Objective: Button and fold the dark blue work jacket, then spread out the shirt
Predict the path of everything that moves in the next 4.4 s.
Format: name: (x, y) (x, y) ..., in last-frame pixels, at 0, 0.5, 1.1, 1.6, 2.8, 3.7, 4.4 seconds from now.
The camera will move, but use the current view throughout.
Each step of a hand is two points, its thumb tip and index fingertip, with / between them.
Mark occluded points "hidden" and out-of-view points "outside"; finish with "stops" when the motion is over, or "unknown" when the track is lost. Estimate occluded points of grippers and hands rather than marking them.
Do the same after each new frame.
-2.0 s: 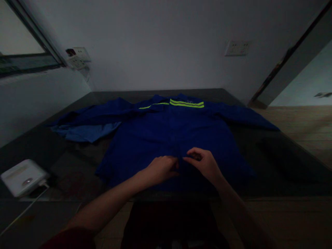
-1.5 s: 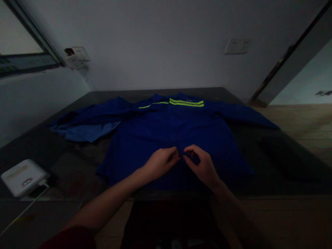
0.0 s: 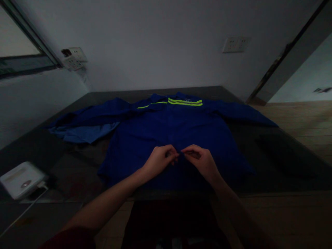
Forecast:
left hand: (179, 155)/(177, 158) (178, 155)/(178, 156) (179, 154)/(177, 148) (177, 156)/(178, 148) (176, 159)/(180, 151) (177, 159)/(183, 148) (122, 169)/(127, 158)
right hand: (183, 154)/(181, 153) (184, 154)/(181, 154) (180, 156)/(183, 157) (181, 154)/(180, 155) (181, 155)/(182, 156) (183, 154)/(178, 153) (229, 176)/(223, 164)

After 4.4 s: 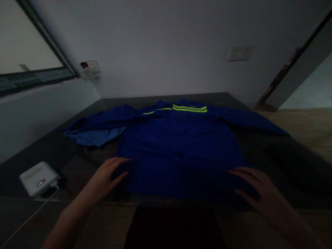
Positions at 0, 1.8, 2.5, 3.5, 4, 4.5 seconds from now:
dark blue work jacket with reflective stripes: (177, 142) (175, 116) (175, 144) stops
left hand: (127, 173)/(131, 162) (89, 121)/(95, 108) (90, 192)/(106, 187) (164, 213)/(172, 205) (166, 208)/(170, 209) (169, 217)/(170, 220)
right hand: (235, 187)/(228, 173) (283, 115)/(270, 104) (276, 201)/(266, 192) (184, 215)/(182, 207) (187, 208)/(183, 209) (185, 217)/(182, 220)

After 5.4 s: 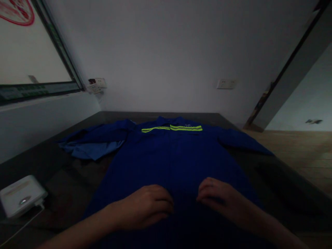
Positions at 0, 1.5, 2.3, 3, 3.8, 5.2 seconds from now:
dark blue work jacket with reflective stripes: (172, 165) (172, 170) (171, 169) (172, 171) (172, 186) (171, 183)
left hand: (167, 218)/(178, 216) outside/(201, 230) unknown

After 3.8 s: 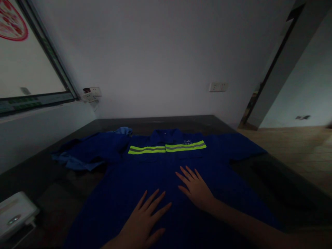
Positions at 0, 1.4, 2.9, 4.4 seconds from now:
dark blue work jacket with reflective stripes: (170, 192) (169, 188) (167, 173) (167, 171)
left hand: (162, 230)/(173, 204) (156, 142)/(155, 140) (158, 138)/(156, 132) (175, 143)/(176, 137)
right hand: (178, 187)/(175, 173) (171, 143)/(172, 141) (160, 134)/(156, 133) (173, 129)/(176, 132)

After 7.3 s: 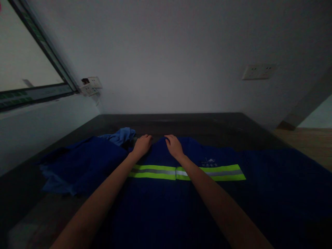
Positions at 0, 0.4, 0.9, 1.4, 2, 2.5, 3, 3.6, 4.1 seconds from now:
left hand: (152, 141)/(154, 140) (163, 152)/(163, 143) (162, 153)/(162, 144) (168, 159)/(169, 149) (167, 158)/(168, 148) (155, 151)/(156, 145) (143, 143)/(142, 146) (153, 148)/(156, 143) (154, 146)/(156, 143)
right hand: (166, 140)/(163, 136) (165, 144)/(164, 140) (164, 142)/(163, 139) (162, 136)/(165, 137) (162, 137)/(164, 136) (159, 144)/(160, 139) (160, 147)/(160, 140) stops

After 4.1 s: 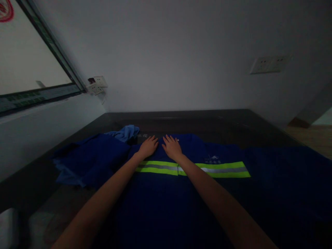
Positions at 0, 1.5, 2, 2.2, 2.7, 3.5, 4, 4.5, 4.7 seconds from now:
left hand: (157, 143)/(159, 140) (159, 151)/(163, 146) (160, 152)/(163, 147) (156, 151)/(159, 143) (157, 154)/(159, 146) (155, 153)/(158, 145) (165, 142)/(165, 135) (170, 145)/(169, 137) (168, 139)/(169, 134)
right hand: (163, 145)/(163, 137) (169, 143)/(168, 137) (170, 143)/(168, 138) (170, 143)/(167, 138) (169, 144)/(164, 142) (162, 147)/(160, 140) (188, 143)/(191, 135) stops

